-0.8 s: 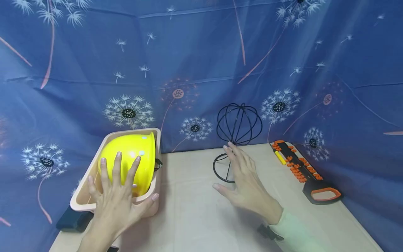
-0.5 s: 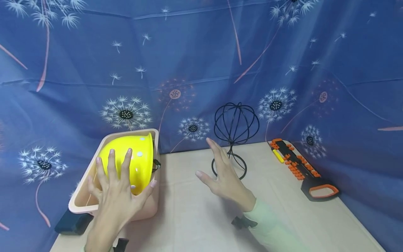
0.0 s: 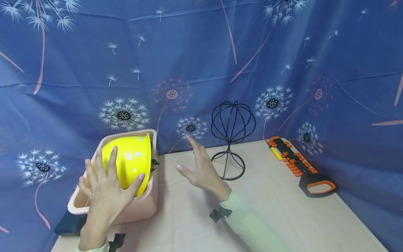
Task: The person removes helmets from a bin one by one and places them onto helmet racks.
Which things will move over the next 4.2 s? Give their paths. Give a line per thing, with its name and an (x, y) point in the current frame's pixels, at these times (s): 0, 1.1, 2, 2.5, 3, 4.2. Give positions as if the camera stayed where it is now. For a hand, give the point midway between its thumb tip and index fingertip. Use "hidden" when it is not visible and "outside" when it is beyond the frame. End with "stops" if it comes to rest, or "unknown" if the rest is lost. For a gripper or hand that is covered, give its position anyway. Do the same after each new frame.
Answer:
yellow hard hat: (125, 165) (125, 165) (122, 166) (123, 166) (124, 166) (119, 147)
left hand: (129, 164) (107, 157) (102, 157) (104, 158) (109, 155) (102, 148)
right hand: (185, 151) (139, 147) (123, 145) (122, 151) (123, 151) (126, 143)

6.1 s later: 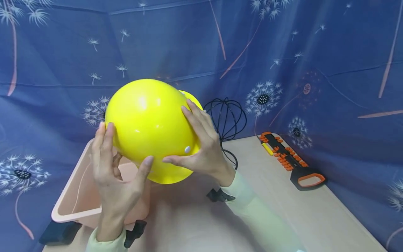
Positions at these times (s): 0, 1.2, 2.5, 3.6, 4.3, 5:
yellow hard hat: (152, 127) (194, 112) (216, 91) (224, 101) (223, 112) (223, 114)
left hand: (134, 143) (178, 116) (210, 85) (223, 92) (220, 104) (220, 106)
right hand: (174, 135) (223, 116) (246, 92) (252, 98) (246, 110) (246, 112)

